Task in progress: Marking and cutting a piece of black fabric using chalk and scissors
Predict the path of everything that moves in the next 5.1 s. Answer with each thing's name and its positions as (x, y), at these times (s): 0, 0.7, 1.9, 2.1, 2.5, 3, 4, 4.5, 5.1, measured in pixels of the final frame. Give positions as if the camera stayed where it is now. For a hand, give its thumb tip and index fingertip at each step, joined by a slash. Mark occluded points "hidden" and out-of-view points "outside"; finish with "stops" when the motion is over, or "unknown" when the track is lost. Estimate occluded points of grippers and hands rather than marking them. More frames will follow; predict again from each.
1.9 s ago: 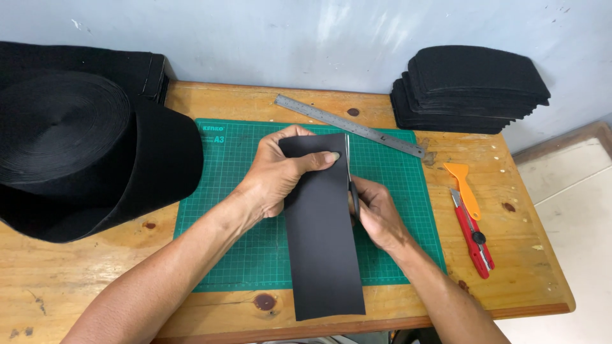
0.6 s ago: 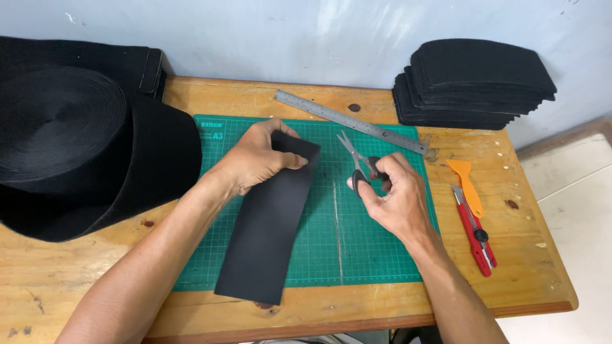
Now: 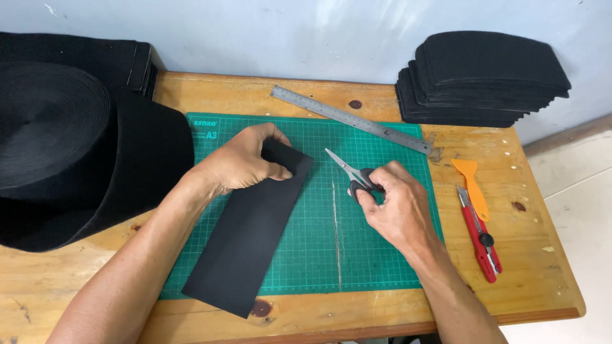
black rectangular fabric piece: (248, 227) (268, 231) (291, 161) (274, 139) (265, 126) (268, 128) (271, 131) (275, 135) (278, 140)
black-handled scissors: (355, 176) (341, 170) (373, 151) (381, 156) (343, 183) (344, 182) (343, 180) (346, 178) (345, 173)
left hand: (285, 179)/(287, 151) (316, 195)/(317, 156) (345, 180)/(341, 184) (326, 145)/(331, 166) (325, 129)/(321, 131) (329, 134)/(320, 133) (330, 144)/(322, 143) (334, 149)/(327, 149) (336, 156)/(332, 157)
right hand: (360, 192)/(369, 186) (336, 194)/(347, 173) (357, 171)/(370, 160) (374, 171)/(357, 173) (338, 198)/(329, 209) (337, 196)/(334, 209) (332, 197)/(335, 209) (336, 197)/(337, 207) (334, 191)/(336, 204)

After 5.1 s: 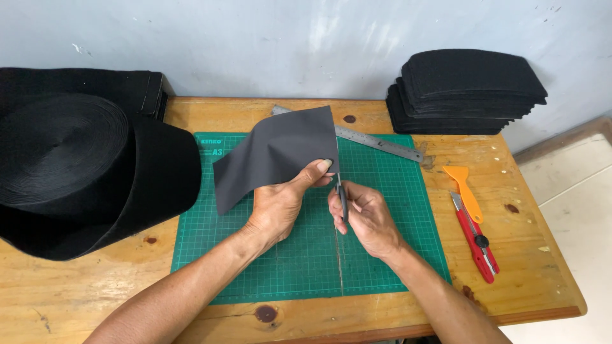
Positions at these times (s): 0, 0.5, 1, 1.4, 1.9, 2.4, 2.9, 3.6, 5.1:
black rectangular fabric piece: (277, 152) (278, 153) (268, 147) (268, 147) (274, 168) (282, 182) (274, 187) (262, 192) (264, 199)
black-handled scissors: (339, 181) (341, 181) (338, 187) (338, 186) (371, 161) (366, 160) (351, 170) (335, 194) (335, 191)
left hand: (330, 164)/(326, 166) (330, 167)/(326, 165) (322, 155)/(317, 155) (320, 153)/(316, 152) (333, 175)/(325, 170) (351, 190)/(348, 216) (323, 192)/(317, 141) (300, 159)/(292, 156) (305, 157)/(302, 158)
right hand: (330, 197)/(333, 210) (331, 197)/(332, 209) (331, 204)/(336, 216) (327, 203)/(333, 216) (352, 174)/(345, 181) (351, 177)/(367, 163) (335, 194)/(354, 167) (331, 211)/(328, 217) (329, 204)/(327, 218)

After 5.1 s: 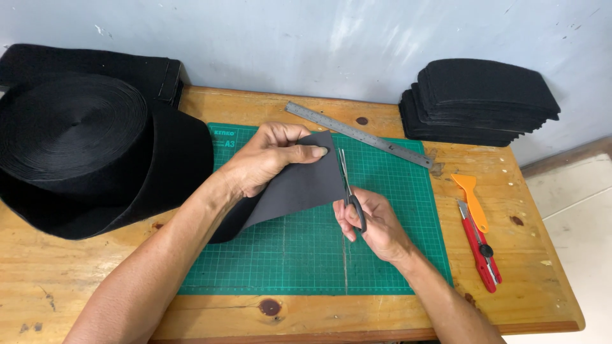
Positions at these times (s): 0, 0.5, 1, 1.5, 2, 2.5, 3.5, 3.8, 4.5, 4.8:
black rectangular fabric piece: (279, 194) (279, 196) (282, 199) (283, 201) (287, 206) (286, 204) (285, 204) (286, 205) (277, 227) (277, 227)
black-handled scissors: (349, 191) (346, 193) (346, 193) (347, 192) (351, 191) (350, 193) (349, 190) (348, 191) (372, 172) (343, 187)
left hand: (324, 155)/(320, 156) (323, 155)/(321, 155) (327, 161)/(326, 159) (328, 159)/(330, 161) (328, 162)/(329, 167) (328, 156)/(330, 161) (329, 160)/(332, 162) (329, 162)/(334, 164) (338, 184)/(333, 157) (345, 183)/(340, 175)
right hand: (343, 204)/(339, 217) (337, 208)/(342, 221) (335, 210)/(342, 222) (337, 210)/(342, 218) (337, 210)/(342, 219) (337, 213)/(342, 220) (334, 209)/(343, 220) (335, 212)/(344, 221) (359, 187)/(382, 183) (343, 206)/(363, 191)

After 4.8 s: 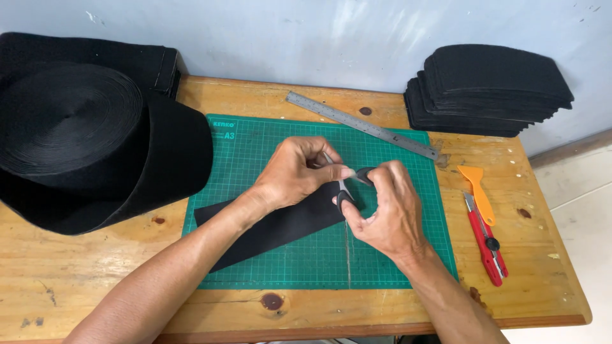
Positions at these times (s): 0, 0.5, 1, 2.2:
black rectangular fabric piece: (278, 225) (278, 225) (283, 222) (321, 150)
black-handled scissors: (346, 180) (383, 159) (359, 166) (449, 148)
left hand: (349, 176)/(343, 167) (311, 136)/(304, 150) (321, 185)/(322, 182) (327, 138)/(324, 120)
right hand: (346, 200)/(367, 184) (363, 176)/(382, 172) (352, 187)/(373, 166) (431, 159)/(450, 164)

